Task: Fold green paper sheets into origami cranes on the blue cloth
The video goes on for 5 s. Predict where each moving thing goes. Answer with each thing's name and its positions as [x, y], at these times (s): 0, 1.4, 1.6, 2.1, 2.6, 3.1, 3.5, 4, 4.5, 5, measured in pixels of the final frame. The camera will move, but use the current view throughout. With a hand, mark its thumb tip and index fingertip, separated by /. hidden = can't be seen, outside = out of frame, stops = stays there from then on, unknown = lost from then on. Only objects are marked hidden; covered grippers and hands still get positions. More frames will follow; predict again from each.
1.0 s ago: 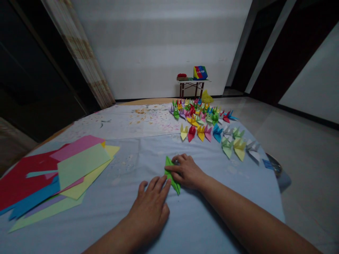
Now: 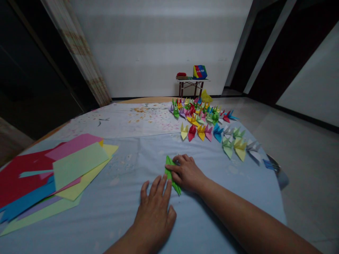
bright green folded origami paper: [173, 175] [173, 174] [173, 174] [173, 174] [172, 173] [172, 173] [172, 175] [163, 172] [168, 184] [170, 182]
left hand: [169, 206]/[172, 183] [171, 199]/[172, 182] [171, 200]/[172, 182] [166, 198]/[173, 179] [166, 197]/[174, 176] [166, 197]/[177, 177] [165, 195]/[176, 176] [157, 166]/[152, 160] [167, 173]/[162, 168] [168, 167]/[168, 171]
right hand: [172, 175]/[166, 167] [173, 174]/[166, 166] [176, 167]/[169, 158] [175, 170]/[171, 164] [176, 170]/[172, 163] [176, 167]/[173, 160] [173, 164]/[173, 163] [165, 162]/[168, 162] [167, 162]/[167, 167] [168, 159]/[169, 166]

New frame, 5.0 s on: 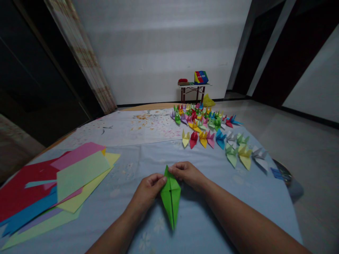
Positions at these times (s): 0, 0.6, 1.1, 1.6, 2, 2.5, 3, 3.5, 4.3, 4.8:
right hand: [169, 170]/[170, 177] [167, 174]/[170, 178] [165, 177]/[170, 178] [165, 171]/[169, 176] [166, 169]/[168, 175] [170, 166]/[171, 174] [170, 171]/[169, 175] [168, 170]/[170, 176] stops

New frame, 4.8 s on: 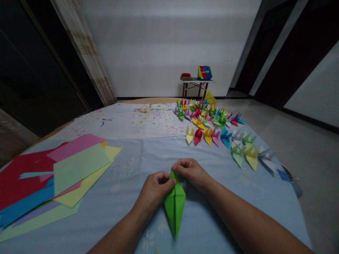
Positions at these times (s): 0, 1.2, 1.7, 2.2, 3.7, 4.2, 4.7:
bright green folded origami paper: [175, 199] [168, 184] [168, 184] [168, 184] [169, 185] stops
left hand: [179, 180]/[175, 184] [163, 180]/[167, 174] [164, 181]/[167, 173] [164, 182]/[166, 175] [165, 182]/[172, 170] stops
right hand: [172, 168]/[174, 172] [172, 180]/[171, 177] [172, 187]/[169, 175] [172, 189]/[168, 176] [173, 189]/[169, 176] [176, 195]/[173, 184] [177, 184]/[174, 181]

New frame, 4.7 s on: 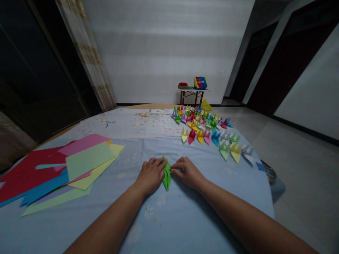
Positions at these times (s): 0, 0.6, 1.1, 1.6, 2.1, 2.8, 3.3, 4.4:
left hand: [164, 171]/[168, 162] [164, 171]/[168, 161] [164, 171]/[168, 162] [163, 171]/[169, 162] [163, 171]/[168, 162] [162, 172]/[168, 162] [163, 175]/[168, 163] [157, 160]/[158, 157]
right hand: [172, 171]/[170, 169] [171, 178]/[167, 174] [173, 181]/[167, 176] [172, 190]/[166, 183] [175, 196]/[168, 192] [168, 195]/[163, 188] [169, 195]/[162, 189] [171, 163]/[168, 158]

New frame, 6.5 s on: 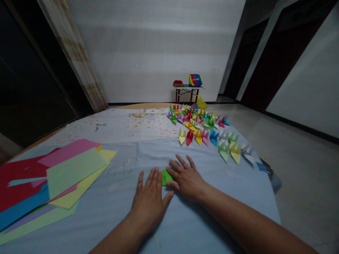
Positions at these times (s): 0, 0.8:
left hand: [172, 192]/[164, 175] [163, 185]/[166, 181]
right hand: [167, 184]/[166, 169] [172, 182]/[166, 178]

